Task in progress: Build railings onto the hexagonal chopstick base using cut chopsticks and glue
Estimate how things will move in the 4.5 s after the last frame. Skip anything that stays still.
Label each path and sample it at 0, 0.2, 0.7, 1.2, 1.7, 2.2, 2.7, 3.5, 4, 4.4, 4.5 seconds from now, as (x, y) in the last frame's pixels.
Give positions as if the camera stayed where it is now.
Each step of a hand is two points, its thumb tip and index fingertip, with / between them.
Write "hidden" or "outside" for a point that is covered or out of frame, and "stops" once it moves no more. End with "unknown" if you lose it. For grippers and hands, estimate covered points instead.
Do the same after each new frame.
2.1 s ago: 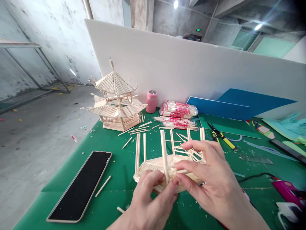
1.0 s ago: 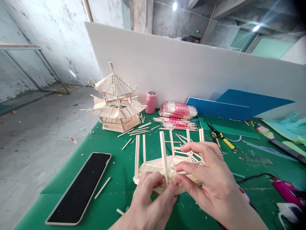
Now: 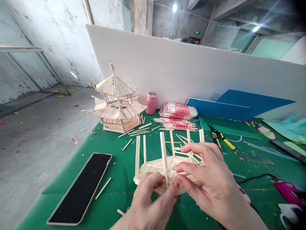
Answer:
hexagonal chopstick base with posts: (165, 169) (165, 169) (167, 170) (168, 170) (167, 168) (171, 174) (166, 175) stops
left hand: (168, 193)/(177, 186) (168, 192)/(178, 185) (167, 193)/(176, 185) (166, 192)/(178, 181) (166, 194)/(178, 181) (158, 198)/(158, 182) (149, 205)/(154, 200) (154, 209)/(155, 193) (155, 209)/(154, 205) (151, 214)/(152, 192) (147, 216)/(149, 192)
right hand: (184, 173)/(178, 171) (184, 174)/(177, 171) (191, 174)/(182, 167) (184, 175)/(179, 167) (182, 174)/(178, 167) (231, 172)/(237, 155) (203, 200)/(200, 182) (200, 203)/(200, 185) (194, 205)/(192, 185) (197, 202)/(197, 181) (197, 199)/(199, 179)

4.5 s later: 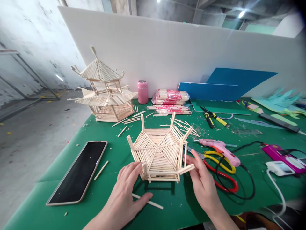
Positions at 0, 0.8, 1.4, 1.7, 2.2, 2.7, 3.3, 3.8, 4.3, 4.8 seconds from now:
pink hot glue gun: (222, 149) (222, 149) (222, 149) (222, 149) (223, 139) (226, 134) stops
scissors with red and yellow handles: (213, 163) (213, 163) (213, 163) (213, 163) (213, 163) (213, 163) (220, 154) stops
left hand: (145, 186)/(144, 165) (162, 197)/(166, 176) (162, 202)/(163, 176) (173, 210)/(171, 175) (178, 210)/(168, 176) (177, 207)/(170, 172) (178, 213)/(169, 175) (196, 208)/(180, 169) unknown
right hand: (191, 166)/(192, 150) (181, 130)/(173, 130) (216, 162)/(213, 154) (222, 172)/(219, 163) (229, 146)/(228, 141) (225, 148)/(224, 143) (237, 163)/(234, 163) (201, 159)/(199, 151) (198, 159)/(197, 153) (200, 159)/(204, 153)

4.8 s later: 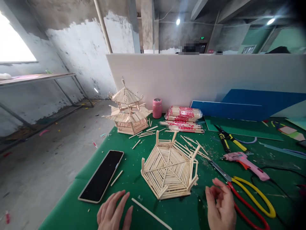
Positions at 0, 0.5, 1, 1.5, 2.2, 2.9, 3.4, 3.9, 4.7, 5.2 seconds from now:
hexagonal chopstick base with posts: (168, 168) (168, 168) (168, 168) (168, 168) (168, 168) (168, 168) (168, 168) (168, 168) (168, 166) (166, 162)
cut chopstick piece: (152, 214) (155, 225) (149, 215) (147, 203) (149, 221) outside (196, 216) (205, 217) (210, 191) (202, 190)
right hand: (208, 187)/(214, 181) (207, 192)/(211, 179) (207, 189)/(211, 181) (207, 189)/(213, 183) (193, 205)/(192, 192) outside (200, 226)/(195, 220) (202, 217)/(196, 209) (204, 185)/(202, 181) (196, 179)/(195, 175)

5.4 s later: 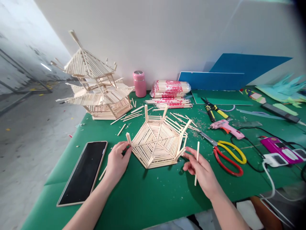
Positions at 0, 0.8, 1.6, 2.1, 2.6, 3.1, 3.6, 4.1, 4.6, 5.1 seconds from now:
cut chopstick piece: (197, 164) (170, 187) (165, 177) (164, 178) (163, 175) (163, 176) (203, 148) (195, 153) stops
cut chopstick piece: hidden hidden hidden hidden hidden hidden hidden hidden (201, 107) (224, 137)
left hand: (132, 146)/(133, 145) (159, 200)/(162, 184) (153, 180)/(156, 183) (152, 180)/(155, 180) (149, 178)/(151, 177) (148, 177)/(151, 177) (143, 173)/(145, 176) (143, 172)/(144, 166) (143, 172)/(145, 165) (145, 172)/(146, 161)
right hand: (190, 154)/(187, 149) (180, 186)/(174, 179) (182, 176)/(177, 173) (182, 176)/(175, 173) (182, 174)/(176, 171) (182, 174)/(176, 172) (212, 163)/(211, 159) (196, 122)/(195, 119) (198, 107)/(199, 107) (215, 141)/(210, 135)

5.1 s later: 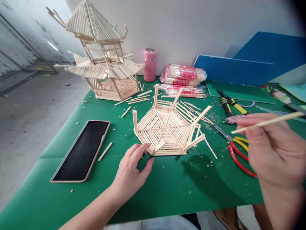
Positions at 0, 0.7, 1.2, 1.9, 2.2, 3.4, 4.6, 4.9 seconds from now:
cut chopstick piece: (268, 122) (173, 123) (173, 144) (168, 149) (167, 150) stops
left hand: (149, 158)/(151, 146) (157, 152)/(159, 147) (155, 151)/(156, 152) (153, 154)/(157, 152) (152, 154)/(157, 153) (156, 155)/(157, 155) (155, 151)/(157, 157) (156, 152)/(157, 156)
right hand: (250, 127)/(241, 121) (177, 130)/(179, 133) (173, 141)/(173, 145) (172, 145)/(173, 150) (173, 149)/(175, 154) (173, 153)/(173, 157) stops

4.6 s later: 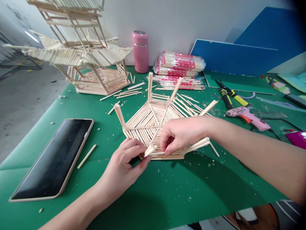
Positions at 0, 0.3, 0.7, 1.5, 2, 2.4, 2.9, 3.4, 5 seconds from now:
hexagonal chopstick base with posts: (158, 127) (158, 127) (159, 127) (159, 128) (160, 129) (162, 130) (160, 131) (158, 129) (157, 133)
cut chopstick piece: (164, 153) (163, 154) (163, 154) (164, 153) (166, 153) (166, 153) (164, 154) (240, 122) (241, 69)
left hand: (148, 154)/(150, 161) (149, 155)/(150, 160) (149, 154)/(151, 160) (151, 155)/(150, 162) (151, 155)/(150, 159) (153, 157)/(152, 159) (152, 157)/(152, 160) (149, 156)/(150, 161) (151, 164)/(152, 155)
right hand: (168, 157)/(167, 158) (168, 157)/(167, 158) (167, 156)/(167, 158) (168, 155)/(167, 157) (171, 128)/(163, 131) (248, 151)/(238, 144) (174, 160)/(166, 156) (241, 135)/(231, 136) (261, 40)/(252, 49)

